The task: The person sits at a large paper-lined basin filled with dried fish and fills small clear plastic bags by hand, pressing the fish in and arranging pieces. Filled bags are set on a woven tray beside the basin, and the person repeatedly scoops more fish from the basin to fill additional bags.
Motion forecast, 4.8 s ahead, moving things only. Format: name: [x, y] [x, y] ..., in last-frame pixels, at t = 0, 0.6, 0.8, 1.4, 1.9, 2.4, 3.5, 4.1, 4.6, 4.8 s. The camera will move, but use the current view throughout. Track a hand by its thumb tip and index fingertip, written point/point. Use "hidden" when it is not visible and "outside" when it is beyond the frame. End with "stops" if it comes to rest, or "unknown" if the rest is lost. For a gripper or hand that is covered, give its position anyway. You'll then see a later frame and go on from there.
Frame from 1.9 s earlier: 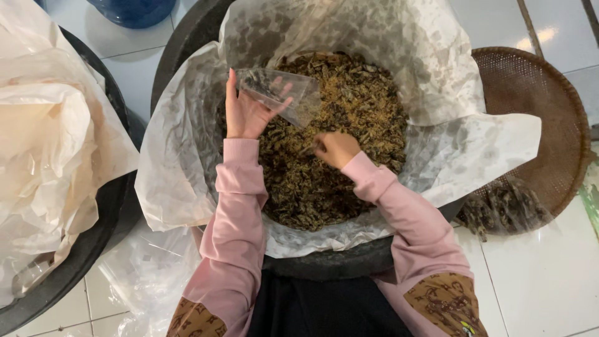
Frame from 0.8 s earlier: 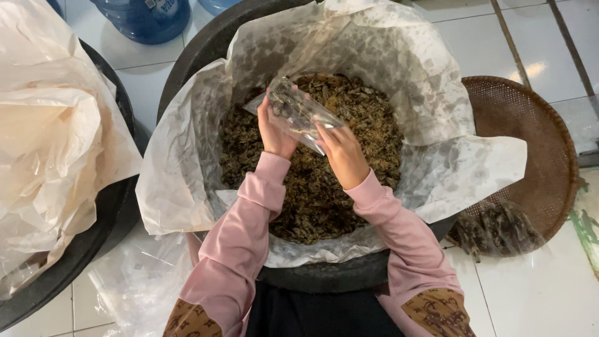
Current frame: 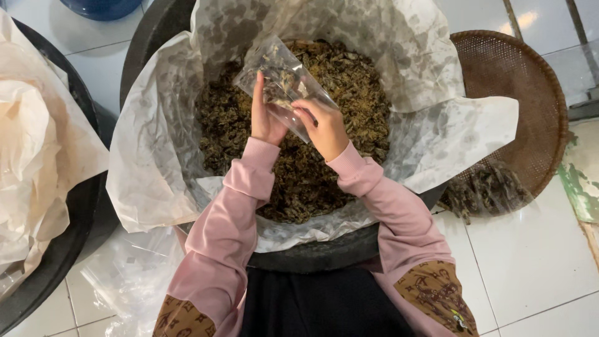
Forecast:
small clear plastic bag of dried fish: [285, 88] [280, 89] [272, 88] [273, 94] [274, 91] [274, 92] [283, 96] [274, 93] stops
dried fish piece: hidden hidden hidden hidden [356, 59] [299, 83] hidden hidden hidden hidden
left hand: [257, 74]/[284, 69] [258, 74]/[271, 72] [243, 73]/[257, 71] [248, 77]/[261, 79] [245, 78]/[260, 78] [249, 78]/[267, 76] [258, 82]/[273, 87] [244, 79]/[267, 82] stops
right hand: [296, 113]/[296, 103] [315, 111]/[310, 108] [381, 71]/[376, 67] [379, 89]/[370, 86] [364, 67]/[366, 56] [307, 96]/[302, 89] [361, 101]/[358, 100] [387, 60]/[393, 28] [368, 102]/[368, 90] [375, 110]/[377, 103]

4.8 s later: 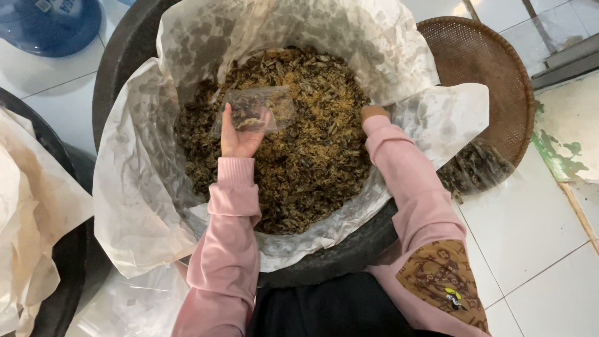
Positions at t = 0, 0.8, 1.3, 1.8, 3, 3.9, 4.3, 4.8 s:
small clear plastic bag of dried fish: [256, 110] [250, 100] [252, 102] [238, 99] [233, 98] [248, 106] [249, 106] [255, 105]
left hand: [226, 102]/[247, 103] [224, 94]/[242, 87] [233, 94]/[253, 86] [210, 96]/[226, 86] [202, 97]/[218, 88] [227, 95]/[248, 87] stops
right hand: [359, 110]/[360, 103] [269, 125]/[261, 112] [258, 128]/[258, 118] [290, 122]/[280, 121] [319, 165]/[312, 159] [280, 102]/[272, 90] [279, 102]/[276, 91] [308, 117]/[298, 115]

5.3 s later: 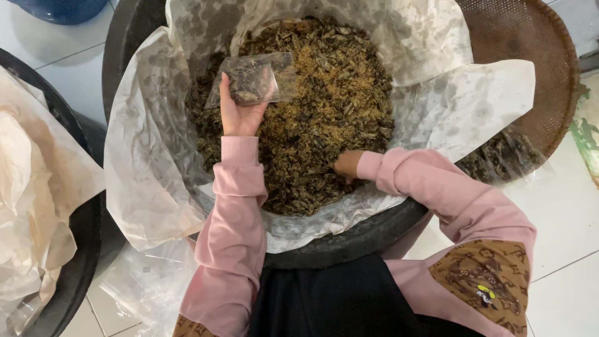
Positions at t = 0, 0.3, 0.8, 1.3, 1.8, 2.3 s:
dried fish piece: hidden hidden hidden [301, 85] [272, 85] [263, 88]
left hand: [221, 75]/[242, 68] [222, 75]/[243, 68] [225, 73]/[244, 64] [231, 69]/[250, 60] [226, 70]/[252, 58] [243, 72]/[262, 64]
right hand: [348, 184]/[345, 176] [346, 181]/[343, 174] [330, 157]/[326, 155] [314, 93]/[316, 85] [293, 92]/[293, 83] [287, 99]/[268, 82]

